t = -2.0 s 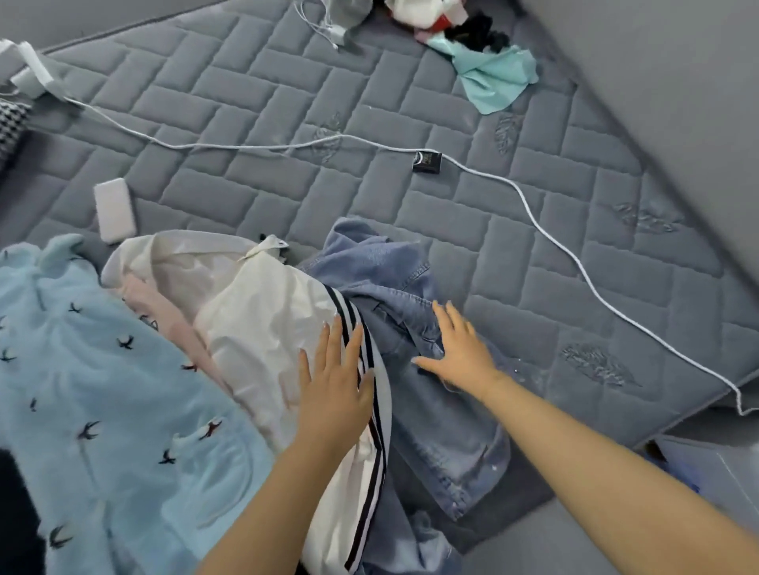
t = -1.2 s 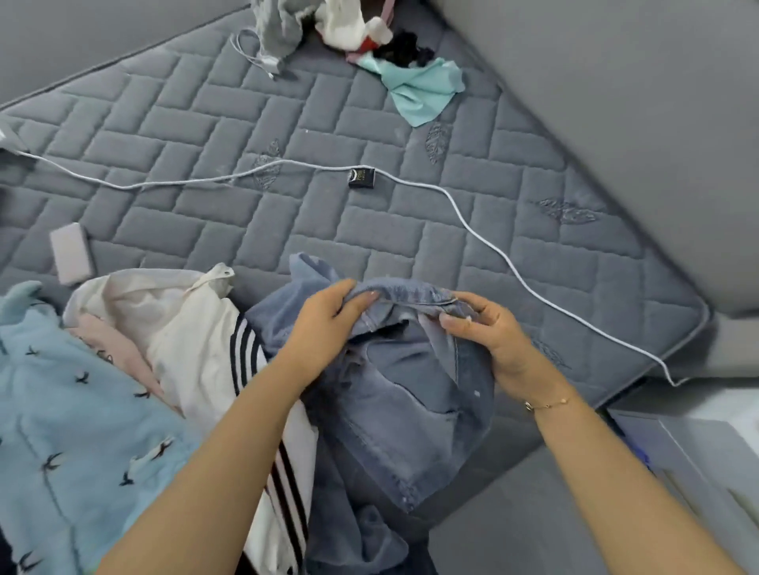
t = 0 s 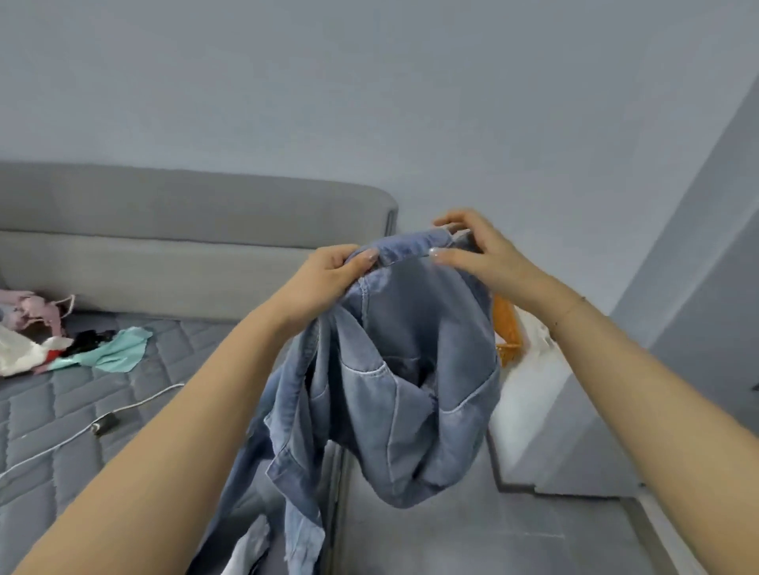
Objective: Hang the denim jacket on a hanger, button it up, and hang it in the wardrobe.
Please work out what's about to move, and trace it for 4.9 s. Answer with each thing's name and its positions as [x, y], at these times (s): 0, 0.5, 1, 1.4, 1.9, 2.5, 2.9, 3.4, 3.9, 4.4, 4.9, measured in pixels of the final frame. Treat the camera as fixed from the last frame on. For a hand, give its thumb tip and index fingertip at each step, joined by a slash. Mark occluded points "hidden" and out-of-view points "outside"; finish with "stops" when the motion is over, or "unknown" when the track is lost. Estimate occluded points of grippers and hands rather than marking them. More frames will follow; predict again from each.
light blue denim jacket: [385, 379] [574, 450] outside outside outside outside outside outside outside outside outside
left hand: [375, 248]/[369, 277] [641, 346]/[646, 335] outside outside outside outside outside outside outside outside outside
right hand: [428, 251]/[428, 229] [676, 304]/[654, 319] outside outside outside outside outside outside outside outside outside

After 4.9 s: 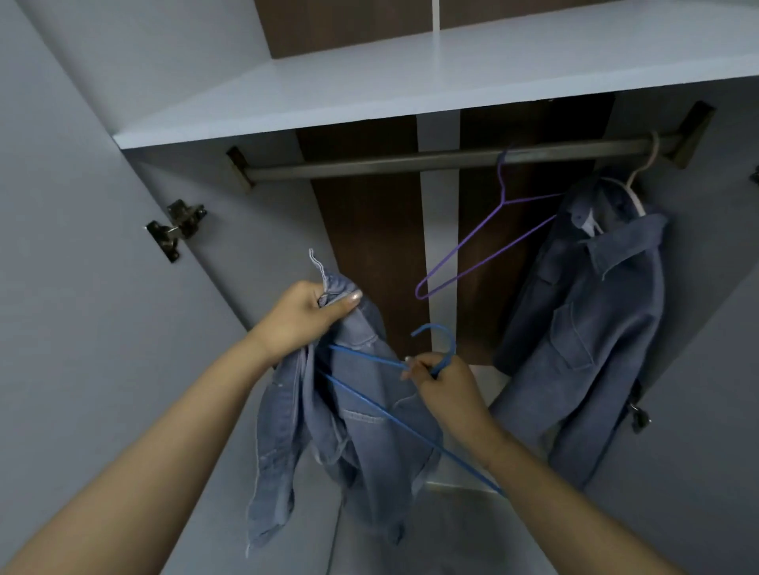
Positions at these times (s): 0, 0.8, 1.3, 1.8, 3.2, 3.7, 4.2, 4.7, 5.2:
light blue denim jacket: [344, 415] [328, 432] [318, 432] [354, 420] [435, 0] [448, 101] [449, 95] [464, 92] [466, 80]
blue wire hanger: [415, 397] [346, 316] [321, 272] [328, 359] outside [451, 13] outside [483, 27] [478, 7]
left hand: [356, 296]/[335, 324] [289, 312]/[292, 320] [229, 281]/[246, 269] [265, 354]/[243, 369] outside [422, 18]/[406, 24] [434, 2]/outside [469, 22]/[462, 36] outside/[468, 15]
right hand: [409, 364]/[402, 381] [380, 268]/[369, 281] [341, 408]/[328, 381] [414, 286]/[434, 292] unknown

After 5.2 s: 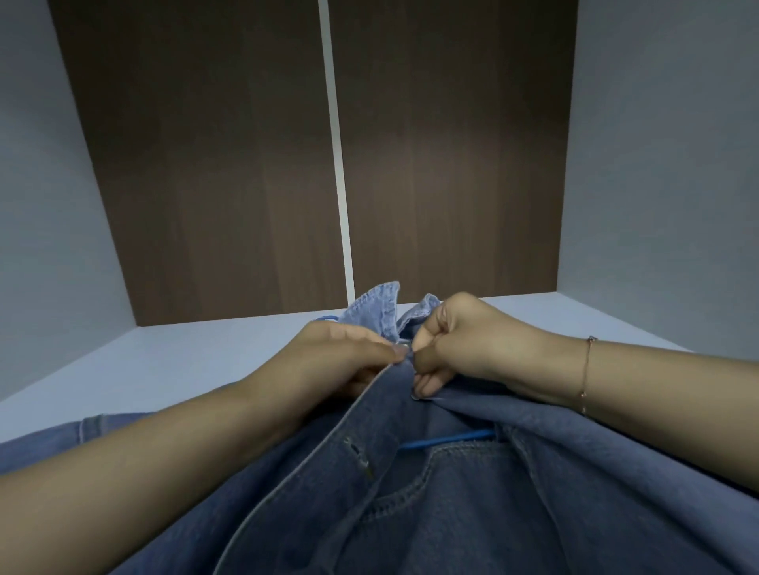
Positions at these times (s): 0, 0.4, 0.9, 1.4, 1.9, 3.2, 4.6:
light blue denim jacket: [409, 474] [409, 477] [408, 478] [404, 486] [406, 496] [413, 506] [429, 566]
left hand: [406, 353]/[400, 373] [405, 357]/[402, 380] [405, 357]/[405, 378] [410, 396]/[412, 382] [414, 395]/[411, 387] [415, 374]/[392, 371] [424, 348]/[430, 377]
right hand: [418, 369]/[416, 380] [409, 373]/[429, 382] [409, 368]/[421, 374] [424, 380]/[422, 385] [417, 381]/[421, 377] [418, 389]/[449, 381] [472, 367]/[501, 383]

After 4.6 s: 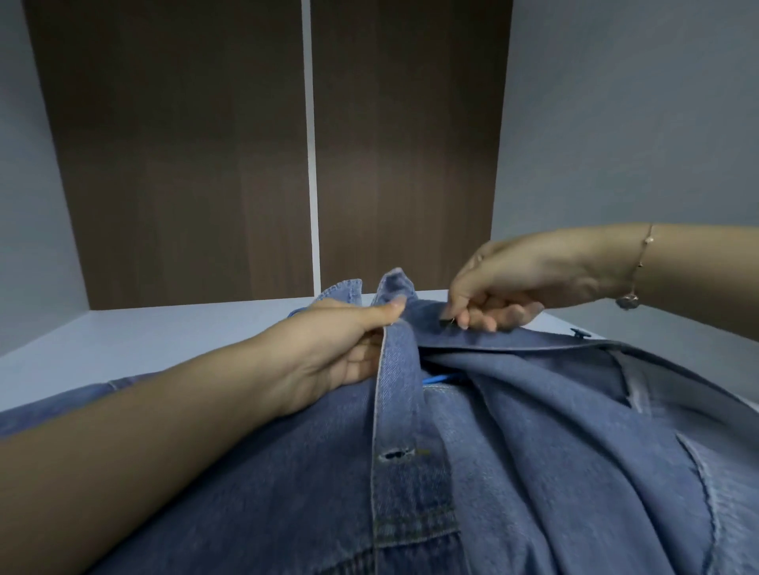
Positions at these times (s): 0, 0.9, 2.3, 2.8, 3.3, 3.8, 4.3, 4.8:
light blue denim jacket: [415, 451] [413, 448] [398, 459] [413, 485] [414, 574] outside outside outside
left hand: [409, 307]/[410, 331] [415, 325]/[422, 345] [418, 369]/[407, 388] [419, 344]/[385, 369] [452, 490]/[399, 511] [532, 449]/[484, 486] [555, 536]/[492, 487] [525, 540]/[512, 524]
right hand: [442, 319]/[463, 325] [429, 345]/[446, 363] [426, 388]/[425, 388] [474, 344]/[464, 349] [576, 380]/[575, 376] [585, 467]/[547, 438] [562, 492]/[539, 442] [533, 507]/[498, 391]

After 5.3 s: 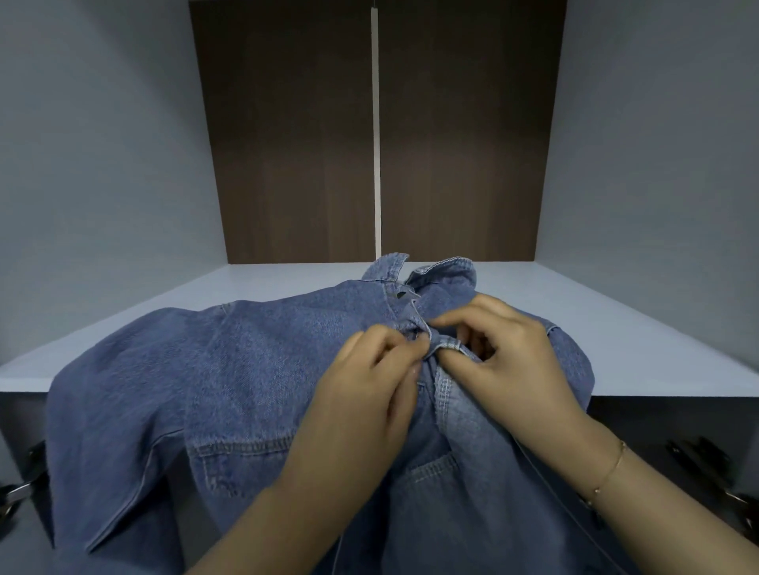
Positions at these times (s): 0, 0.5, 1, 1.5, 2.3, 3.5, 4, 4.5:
light blue denim jacket: [368, 415] [374, 451] [375, 468] [352, 462] [342, 479] [340, 505] [343, 494] [352, 492]
left hand: [409, 365]/[424, 339] [436, 406]/[426, 328] [405, 389]/[419, 333] [440, 373]/[422, 368] [367, 486]/[371, 518] [425, 498]/[434, 475] [444, 483]/[434, 481] [463, 483]/[454, 476]
right hand: [440, 347]/[430, 326] [557, 460]/[556, 418] [499, 447]/[501, 402] [480, 424]/[486, 419] [514, 446]/[520, 489] [446, 529]/[407, 512] [458, 470]/[432, 496] [471, 480]/[454, 499]

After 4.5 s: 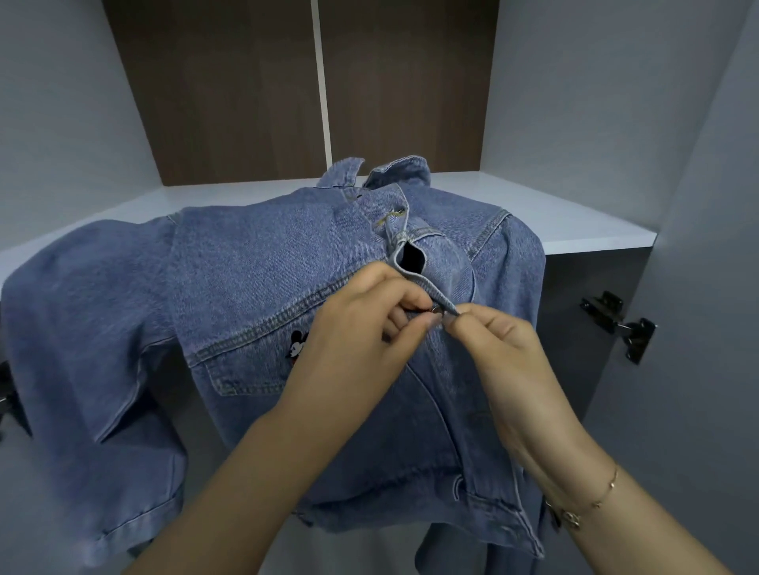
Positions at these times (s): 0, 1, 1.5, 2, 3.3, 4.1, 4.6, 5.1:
light blue denim jacket: [344, 338] [347, 347] [340, 346] [338, 355] [337, 372] [318, 370] [292, 382] [304, 384]
left hand: [435, 315]/[428, 311] [413, 314]/[411, 350] [402, 324]/[385, 359] [485, 493]/[411, 434] [346, 444]/[353, 465] [277, 391]/[282, 413] [275, 419]/[281, 437] [308, 453]/[310, 467]
right hand: [440, 319]/[428, 329] [424, 340]/[428, 351] [406, 346]/[432, 362] [384, 324]/[424, 366] [444, 416]/[453, 440] [359, 479]/[344, 426] [329, 487]/[357, 485] [334, 481]/[338, 464]

